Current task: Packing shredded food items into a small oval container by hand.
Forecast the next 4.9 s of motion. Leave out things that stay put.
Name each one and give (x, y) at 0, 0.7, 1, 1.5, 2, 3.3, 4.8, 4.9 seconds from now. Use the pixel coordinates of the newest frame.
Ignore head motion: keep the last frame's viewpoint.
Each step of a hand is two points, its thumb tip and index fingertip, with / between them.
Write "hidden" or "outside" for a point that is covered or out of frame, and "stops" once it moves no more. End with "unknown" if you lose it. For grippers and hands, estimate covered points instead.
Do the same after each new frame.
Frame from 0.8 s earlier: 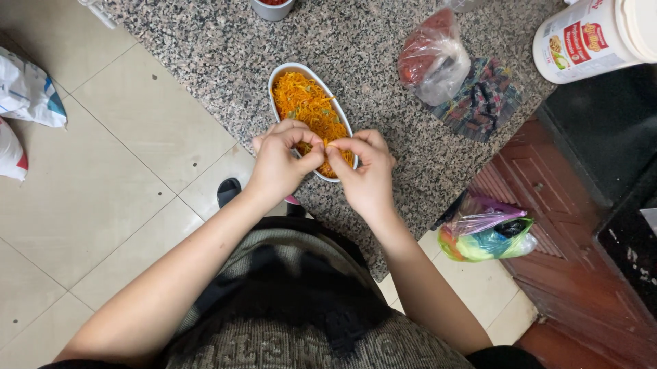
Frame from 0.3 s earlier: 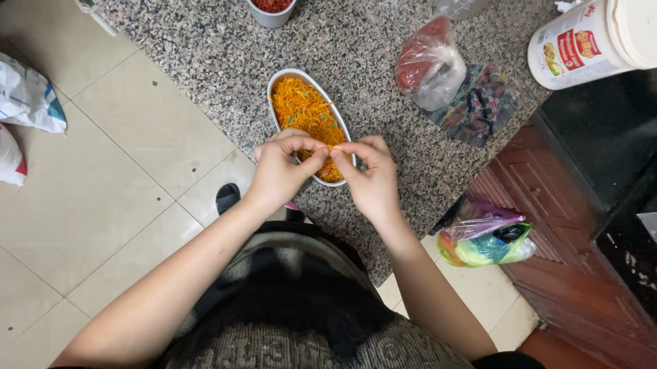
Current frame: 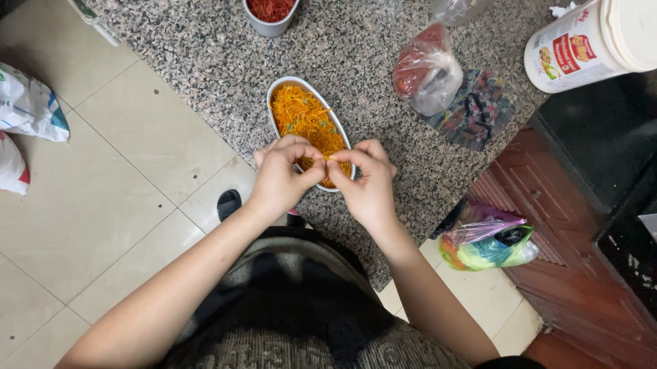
pinch of orange food shreds: (326, 160) (307, 139) (307, 144) hidden hidden hidden hidden hidden
left hand: (323, 166)/(317, 161) (302, 151)/(302, 140) (306, 147)/(303, 141) (261, 157)/(262, 142) (261, 163)/(265, 150) (271, 172)/(275, 159) stops
right hand: (331, 166)/(336, 157) (333, 157)/(336, 150) (334, 165)/(335, 155) (327, 183)/(332, 175) (332, 148)/(317, 138) (322, 180)/(336, 145) (342, 156)/(343, 141) (338, 166)/(333, 154)

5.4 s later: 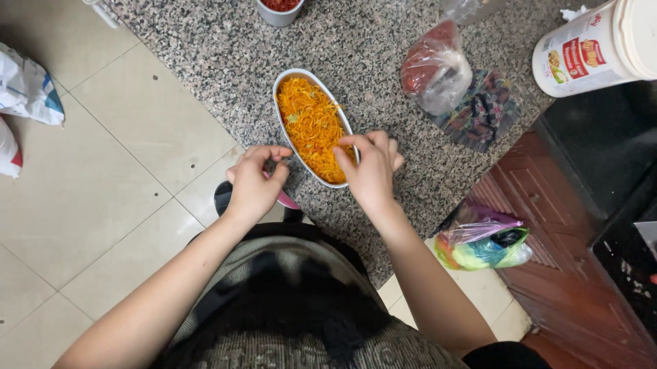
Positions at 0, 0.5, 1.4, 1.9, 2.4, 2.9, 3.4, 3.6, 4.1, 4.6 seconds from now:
pinch of orange food shreds: hidden (326, 136) (335, 137) (328, 151) stops
left hand: (283, 169)/(287, 157) (289, 163)/(286, 155) (302, 160)/(301, 154) (320, 155)/(317, 151) (319, 161)/(319, 155) stops
right hand: (336, 153)/(344, 148) (325, 142)/(331, 136) (334, 142)/(338, 137) (335, 160)/(338, 152) (333, 164)/(336, 154) (331, 162)/(335, 151) (330, 163)/(335, 155) (330, 164)/(336, 156) (343, 156)/(347, 151) (334, 158)/(336, 152)

